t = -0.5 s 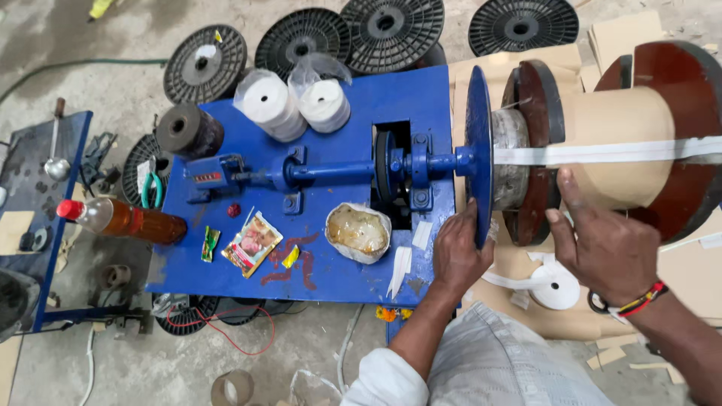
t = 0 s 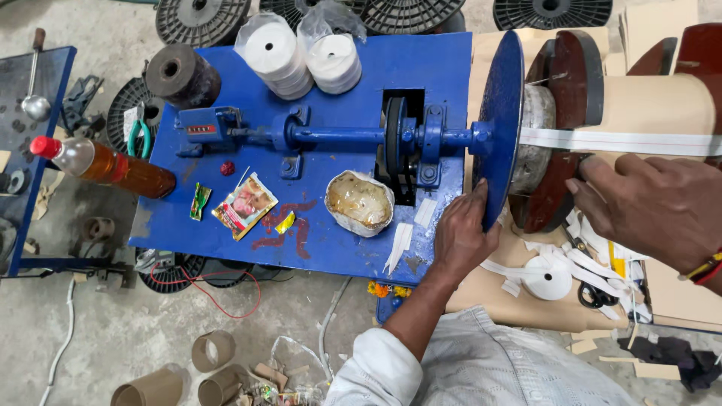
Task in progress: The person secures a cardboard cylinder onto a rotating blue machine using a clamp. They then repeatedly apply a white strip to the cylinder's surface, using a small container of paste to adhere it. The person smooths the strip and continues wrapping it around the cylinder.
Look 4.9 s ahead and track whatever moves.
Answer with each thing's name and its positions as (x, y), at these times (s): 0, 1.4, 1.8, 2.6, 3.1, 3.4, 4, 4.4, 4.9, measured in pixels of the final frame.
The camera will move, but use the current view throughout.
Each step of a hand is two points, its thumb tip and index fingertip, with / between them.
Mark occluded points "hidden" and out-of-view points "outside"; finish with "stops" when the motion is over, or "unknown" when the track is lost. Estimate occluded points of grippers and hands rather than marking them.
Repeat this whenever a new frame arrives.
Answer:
white cloth tape strip: (402, 245) (402, 245) (402, 245) (410, 216) (483, 222) (562, 220) (532, 276) (589, 276) (623, 151)
white tape strip with pointed end: (395, 249) (395, 249) (395, 249) (402, 232) (435, 232) (432, 251) (412, 262) stops
left hand: (493, 220)/(481, 179) (498, 220)/(484, 179) (490, 215)/(472, 178) (379, 295)/(373, 263) (407, 270)/(402, 241) (402, 263)/(390, 237) (506, 301)/(529, 255) (577, 311)/(646, 275) (612, 154)/(648, 155)
right hand: (583, 191)/(606, 173) (580, 198)/(593, 168) (517, 237)/(516, 216) (406, 263)/(402, 242) (488, 226)/(498, 226) (557, 236)/(558, 235) (558, 269)/(590, 233) (599, 242)/(622, 206) (630, 143)/(673, 134)

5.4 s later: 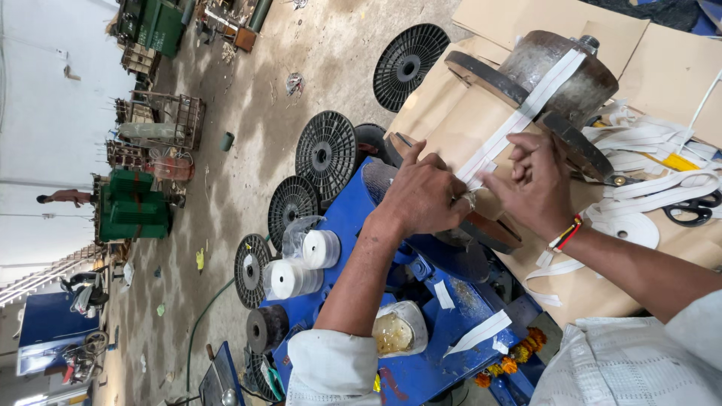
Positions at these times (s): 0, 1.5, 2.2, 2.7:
white cloth tape strip: (479, 179) hidden (480, 209) (480, 209)
left hand: (466, 207)/(455, 208) (476, 195)/(454, 219) (458, 333)/(446, 313) (475, 405)/(454, 372)
right hand: (485, 171)/(509, 138) (462, 264)/(463, 245) (572, 294)/(571, 261) (690, 270)/(696, 242)

